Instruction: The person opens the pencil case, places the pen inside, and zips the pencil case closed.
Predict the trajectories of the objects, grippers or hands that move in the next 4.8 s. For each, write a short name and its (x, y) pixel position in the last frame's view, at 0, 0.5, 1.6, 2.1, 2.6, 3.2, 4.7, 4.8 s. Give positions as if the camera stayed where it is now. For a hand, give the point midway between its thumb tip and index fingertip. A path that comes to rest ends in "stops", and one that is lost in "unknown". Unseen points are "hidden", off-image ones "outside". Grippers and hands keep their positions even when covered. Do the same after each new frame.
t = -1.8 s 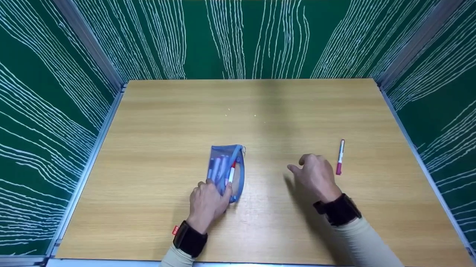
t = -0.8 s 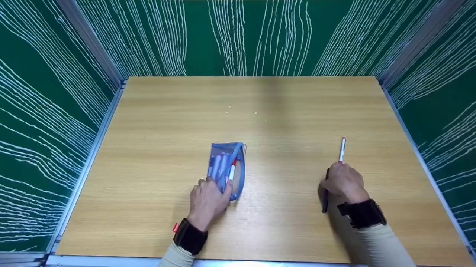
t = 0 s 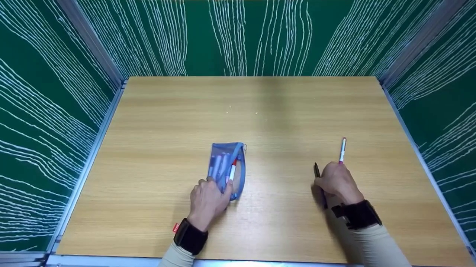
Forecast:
black and purple pen: (321, 185) (305, 180) (275, 175) (259, 173) (248, 172) (242, 171) hidden hidden
right hand: (332, 182) (313, 176) (284, 170) (268, 169) (257, 168) (250, 166) stops

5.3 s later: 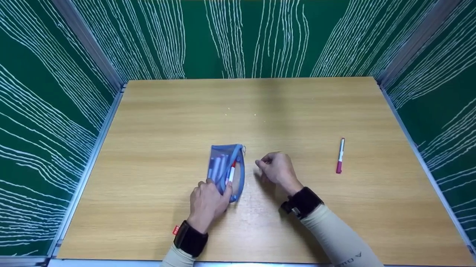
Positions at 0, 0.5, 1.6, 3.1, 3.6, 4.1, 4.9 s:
white marker with pink cap: (341, 156) (341, 156) (341, 156) (333, 152) (320, 155) (308, 156) (281, 163)
right hand: (267, 163) (286, 159) (330, 147) (344, 157) (328, 154) (316, 154) (290, 161)

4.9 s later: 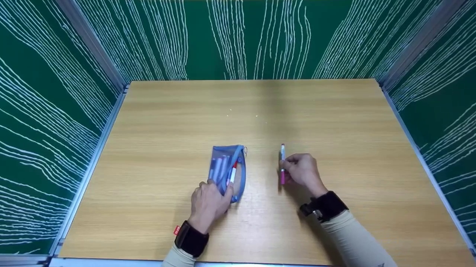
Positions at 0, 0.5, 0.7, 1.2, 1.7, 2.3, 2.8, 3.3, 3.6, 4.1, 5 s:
white marker with pink cap: (283, 164) (266, 170) (260, 172) (246, 174) (237, 174) (232, 176) (233, 176) (235, 174) stops
left hand: (232, 186) (233, 186) (232, 186) (232, 186) (232, 185) (232, 186) (233, 186) (236, 185) (241, 184) (245, 185) (246, 145)
right hand: (291, 162) (274, 168) (268, 170) (254, 172) (246, 172) (241, 175) (249, 172) (260, 168) (264, 167) (270, 165) (272, 167)

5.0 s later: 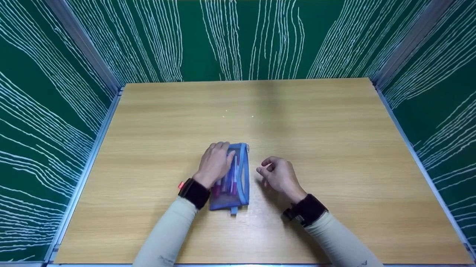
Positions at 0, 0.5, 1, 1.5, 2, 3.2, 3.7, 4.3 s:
left hand: (242, 146) (249, 140) (252, 142) stops
right hand: (269, 167) (268, 167) (264, 161) (258, 148) (255, 148) (260, 149) (259, 151) (263, 158)

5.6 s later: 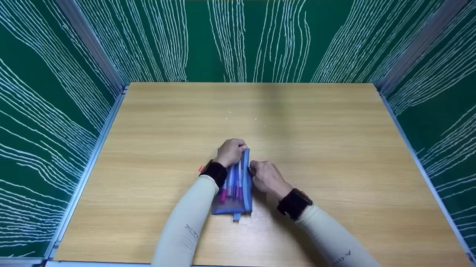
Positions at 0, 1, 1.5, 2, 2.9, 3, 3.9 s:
right hand: (266, 174) (266, 183) (269, 189) (269, 194) (273, 204) (273, 206) (266, 209)

